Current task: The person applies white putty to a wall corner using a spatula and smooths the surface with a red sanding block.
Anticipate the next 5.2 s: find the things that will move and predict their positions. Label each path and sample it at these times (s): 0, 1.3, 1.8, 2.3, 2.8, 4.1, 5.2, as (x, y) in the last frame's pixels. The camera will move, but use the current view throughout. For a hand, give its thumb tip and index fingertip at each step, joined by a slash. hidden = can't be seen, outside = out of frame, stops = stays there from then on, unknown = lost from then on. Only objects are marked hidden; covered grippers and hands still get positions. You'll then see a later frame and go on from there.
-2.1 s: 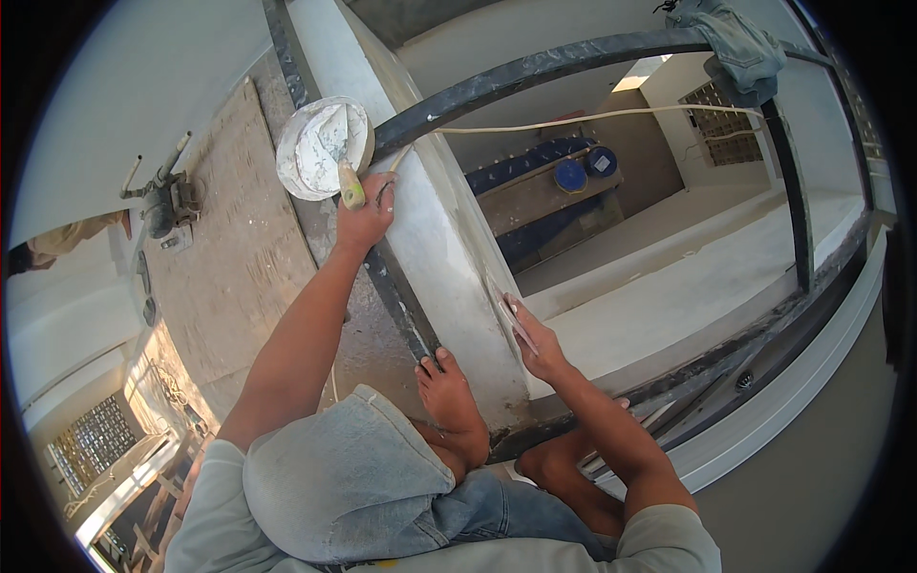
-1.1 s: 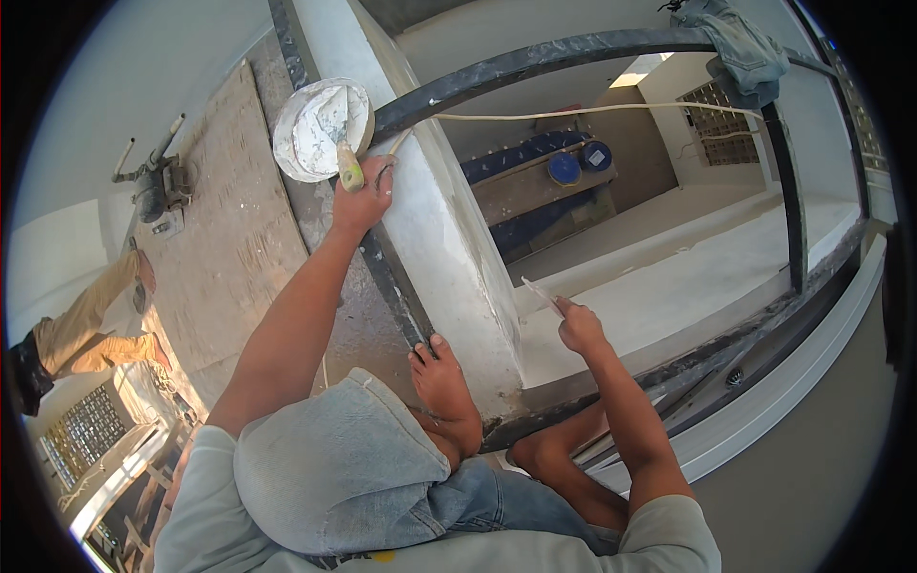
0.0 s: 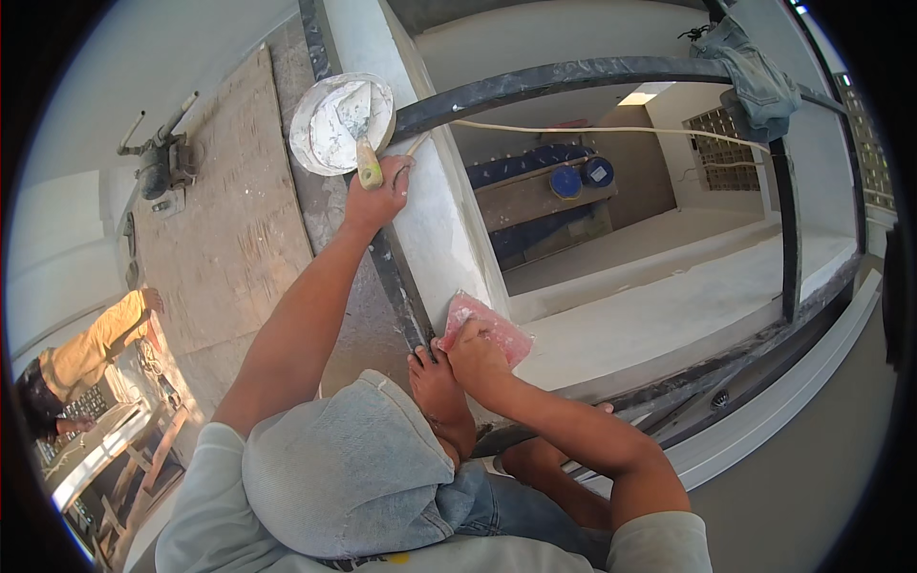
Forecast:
red plastic putty spreader: (487, 329) (457, 307) (464, 276) (463, 247) (514, 169) (513, 271) (462, 213)
right hand: (463, 349)/(474, 328) (433, 320)/(442, 297) (429, 286)/(447, 270) (438, 265)/(448, 247) (519, 199)/(517, 198) (533, 287)/(521, 268) (449, 243)/(442, 224)

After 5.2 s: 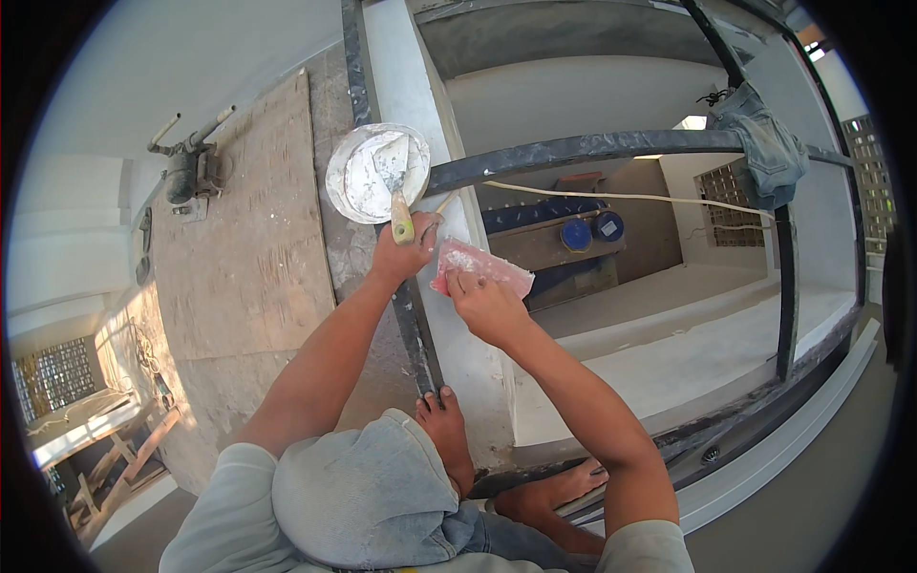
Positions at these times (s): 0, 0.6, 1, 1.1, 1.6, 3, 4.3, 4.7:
red plastic putty spreader: (481, 271) (489, 256) (471, 304) (486, 267) (473, 281) (481, 237) (476, 264) (510, 364)
right hand: (467, 297)/(462, 279) (471, 289)/(468, 275) (460, 325)/(453, 311) (467, 294)/(464, 282) (466, 301)/(459, 294) (492, 252)/(485, 218) (488, 286)/(476, 250) (527, 372)/(514, 341)

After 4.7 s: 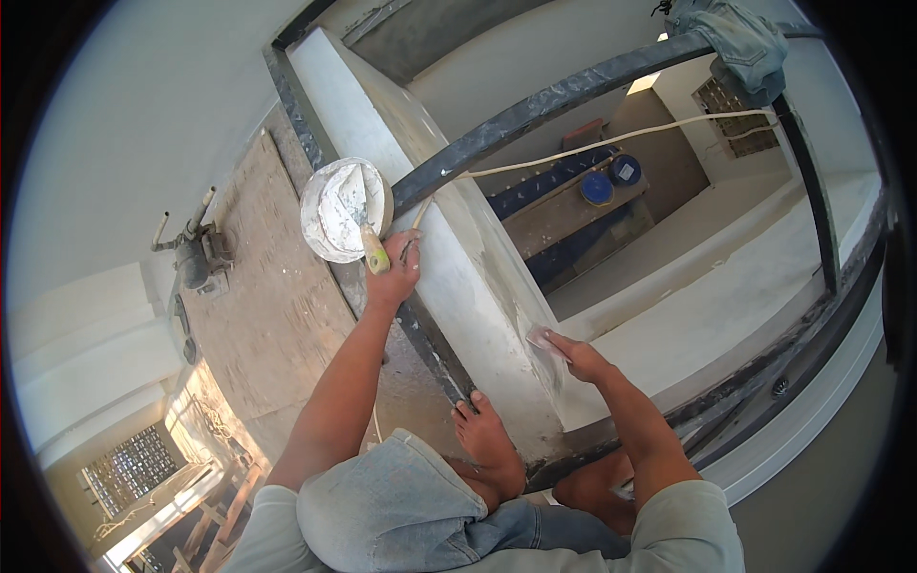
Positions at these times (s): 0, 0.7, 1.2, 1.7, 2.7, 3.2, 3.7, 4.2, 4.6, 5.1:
red plastic putty spreader: (547, 345) (552, 363) (544, 357) (594, 331) (549, 247) (486, 244) (476, 241) (483, 315) (538, 343) (562, 345)
cream electrical cable: (585, 148) (583, 152) (580, 153) (579, 160) (568, 159) (576, 157) (570, 156) (573, 157) (586, 158) (582, 157)
right hand: (567, 349)/(545, 322) (578, 369)/(554, 344) (566, 369)/(543, 345) (600, 335)/(600, 325) (546, 247)/(546, 239) (475, 269)/(460, 238) (464, 269)/(451, 240) (476, 343)/(461, 309) (534, 372)/(521, 345) (576, 374)/(576, 347)

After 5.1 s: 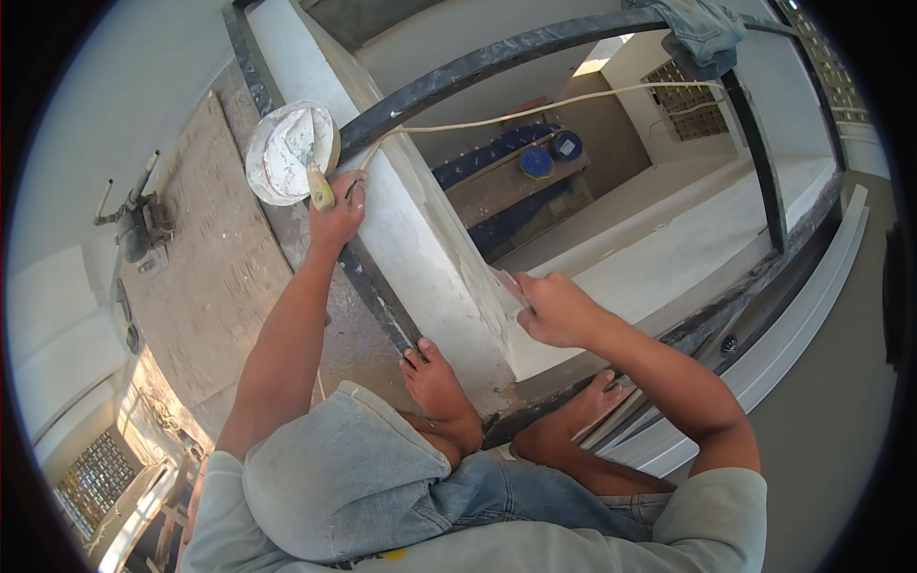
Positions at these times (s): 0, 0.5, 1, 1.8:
red plastic putty spreader: (513, 289) (490, 283) (547, 231) (579, 236)
cream electrical cable: (533, 110) (533, 112) (537, 114) (587, 149)
left hand: (362, 182)/(364, 172) (366, 183)/(369, 173) (367, 186)/(370, 175) (450, 289)/(466, 274)
right hand: (529, 318)/(527, 292) (483, 261)/(485, 270) (546, 213)/(541, 210) (593, 227)/(584, 215)

